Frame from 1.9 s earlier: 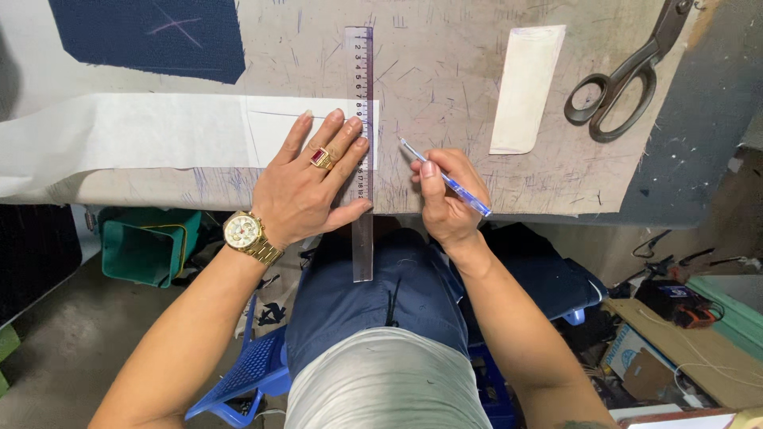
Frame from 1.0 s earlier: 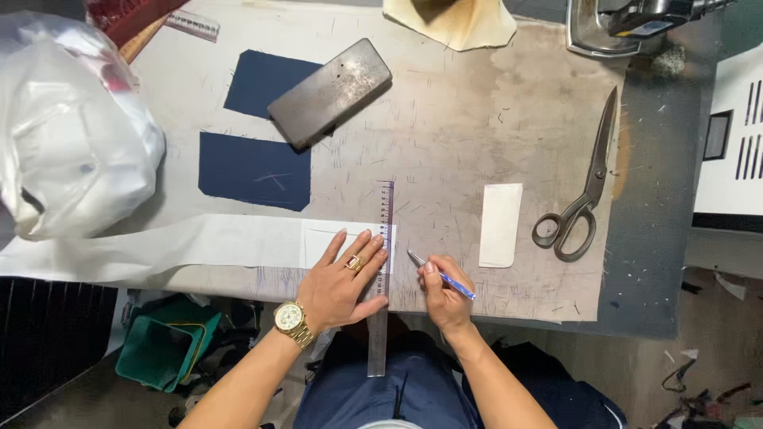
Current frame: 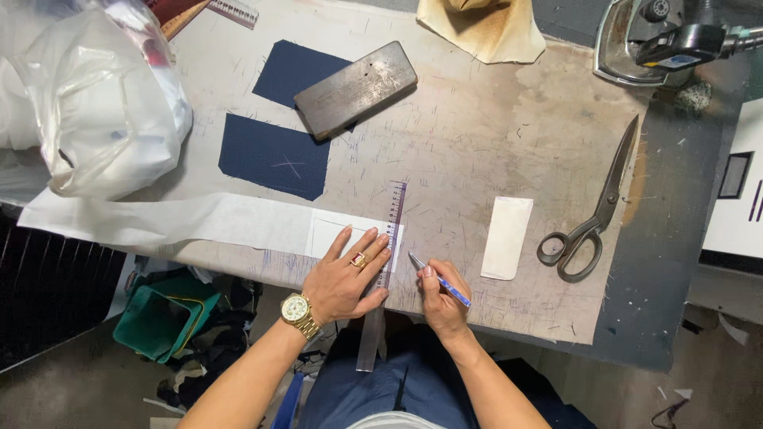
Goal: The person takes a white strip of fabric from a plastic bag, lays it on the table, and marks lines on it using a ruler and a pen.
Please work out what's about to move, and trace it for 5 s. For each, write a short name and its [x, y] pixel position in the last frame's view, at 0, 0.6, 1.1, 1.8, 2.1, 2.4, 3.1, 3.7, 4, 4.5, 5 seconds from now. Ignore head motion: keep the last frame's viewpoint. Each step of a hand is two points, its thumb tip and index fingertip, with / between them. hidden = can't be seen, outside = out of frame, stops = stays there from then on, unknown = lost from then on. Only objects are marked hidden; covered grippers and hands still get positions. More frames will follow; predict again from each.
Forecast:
clear plastic ruler: [383, 276] [385, 266] [387, 265] stops
blue pen: [441, 281] [441, 276] [441, 276] [442, 276] [441, 275] [442, 275] [441, 276] [428, 266] [417, 284] [423, 274] [426, 260]
right hand: [428, 265]/[422, 264] [428, 261]/[426, 259] [431, 262]/[427, 260] [430, 262]/[427, 260] [429, 263]/[427, 260] [429, 263]/[427, 260] [429, 264]/[426, 261] [412, 254]/[410, 253] [402, 271]/[402, 271] [407, 269]/[403, 270] [408, 257]/[407, 255]

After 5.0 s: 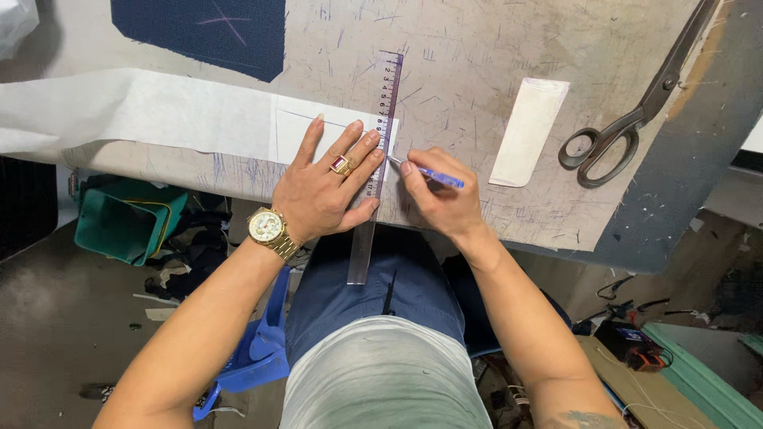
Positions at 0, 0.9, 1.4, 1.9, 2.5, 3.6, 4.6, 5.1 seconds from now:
clear plastic ruler: [376, 169] [358, 164] [320, 160] [378, 34] stops
blue pen: [427, 173] [466, 205] [492, 208] [449, 171] [446, 168] [485, 200] [427, 198] [426, 196]
long wooden ruler: hidden hidden hidden outside outside [381, 292] [339, 245] [340, 245]
left hand: [380, 198]/[384, 152] [361, 185]/[370, 151] [301, 224]/[284, 198] outside outside [440, 209]/[456, 177] [345, 231]/[331, 200] [345, 230]/[330, 200]
right hand: [404, 169]/[402, 166] [443, 195]/[439, 191] [474, 197]/[477, 185] [431, 163]/[451, 142] [431, 154]/[449, 134] [467, 182]/[467, 169] [405, 185]/[403, 182] [404, 184]/[402, 182]

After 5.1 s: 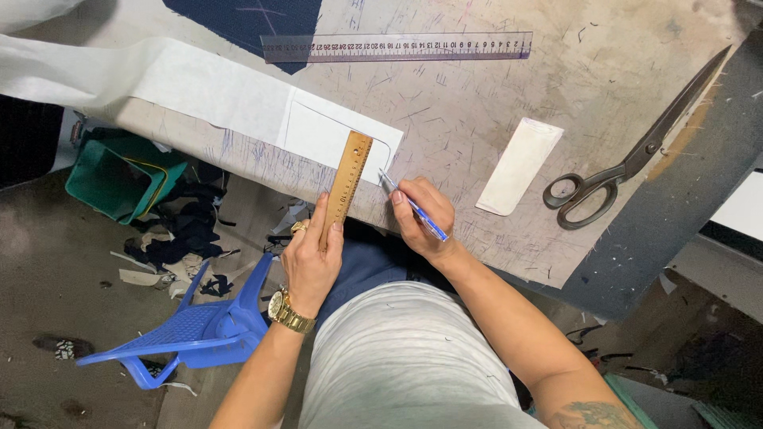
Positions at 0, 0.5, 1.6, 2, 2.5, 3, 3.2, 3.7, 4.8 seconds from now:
blue pen: [414, 206] [394, 206] [387, 169] [391, 191] [393, 238] [345, 224] [352, 214] stops
long wooden ruler: [327, 236] [326, 229] [208, 214] [152, 142] [151, 185] [186, 168] [179, 156] [181, 103] [63, 92]
left hand: [334, 225]/[326, 194] [334, 225]/[326, 193] [220, 180]/[188, 133] [202, 129]/[214, 87] [242, 173]/[285, 162] [260, 173]/[292, 152] [256, 160]/[277, 138] [250, 113]/[268, 91] [107, 93]/[118, 48]
right hand: [395, 191]/[394, 189] [378, 190]/[376, 191] [364, 172]/[375, 178] [366, 183]/[372, 185] [379, 213]/[385, 206] [348, 203]/[357, 189] stops

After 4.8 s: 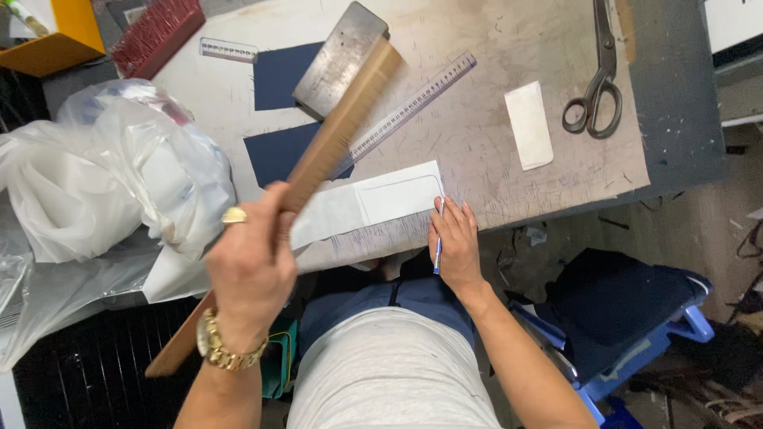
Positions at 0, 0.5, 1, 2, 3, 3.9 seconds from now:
blue pen: [439, 237] [437, 237] [438, 237] [438, 238] [446, 245] [455, 245]
long wooden ruler: [284, 209] [298, 230] [297, 229] [301, 223] [316, 230] [329, 226]
left hand: [287, 215]/[284, 188] [328, 220]/[340, 202] [332, 217]/[341, 205] [325, 216]/[333, 205] [336, 224]/[344, 214] [338, 222]/[347, 210]
right hand: [429, 225]/[430, 215] [429, 226]/[429, 216] [429, 226]/[429, 216] [429, 227]/[429, 216] [434, 229]/[434, 223] [448, 227]/[443, 224]

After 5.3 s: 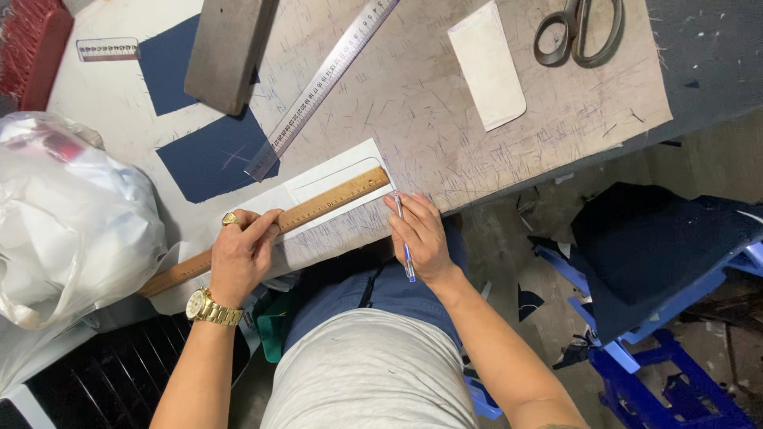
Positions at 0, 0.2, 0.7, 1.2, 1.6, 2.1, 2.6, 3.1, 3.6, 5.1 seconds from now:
blue pen: [404, 237] [404, 239] [402, 236] [401, 237] [396, 243] [395, 244] [398, 240] [403, 236] [405, 237] [328, 255]
long wooden ruler: [265, 231] [264, 232] [265, 231] [262, 232] [253, 237] [248, 239] [252, 237] [263, 232] [266, 231] [248, 237]
right hand: [393, 219]/[387, 218] [393, 219]/[387, 219] [392, 218]/[386, 217] [389, 218]/[382, 217] [383, 224]/[377, 219] [382, 224]/[375, 221] [386, 222]/[381, 219] [393, 217]/[387, 216] [393, 216]/[387, 216] [307, 241]/[303, 240]

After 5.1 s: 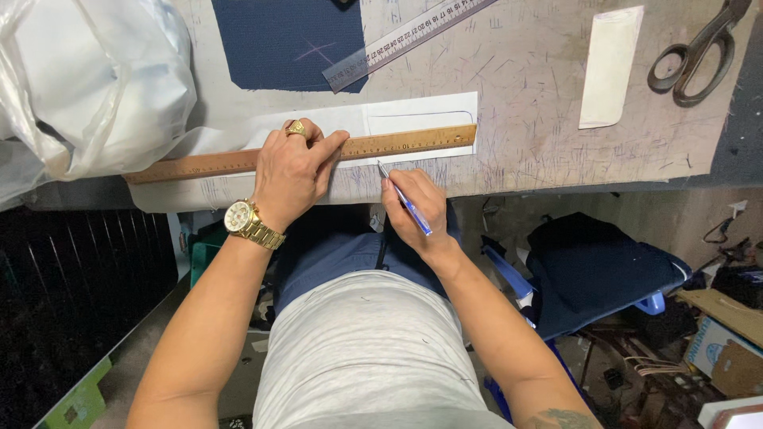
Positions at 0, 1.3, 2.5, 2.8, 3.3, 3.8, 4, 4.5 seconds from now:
clear plastic ruler: [423, 27] [423, 27] [423, 27] [436, 6] [378, 10] [445, 184] [388, 147] [387, 148]
blue pen: [407, 201] [401, 197] [395, 171] [401, 174] [527, 151] [540, 119] [474, 141] [365, 250]
long wooden ruler: [304, 154] [302, 155] outside outside outside outside outside hidden
left hand: [337, 150]/[344, 140] [336, 148]/[344, 137] outside [416, 35]/[393, 10] [462, 91]/[454, 86] [405, 248]/[411, 247] [395, 219]/[395, 215] [365, 228]/[365, 215]
right hand: [387, 180]/[384, 177] [381, 174]/[379, 170] [375, 163]/[380, 163] [384, 169]/[379, 161] [492, 127]/[490, 111] [522, 133]/[500, 128] [466, 132]/[442, 115] [389, 176]/[375, 160]

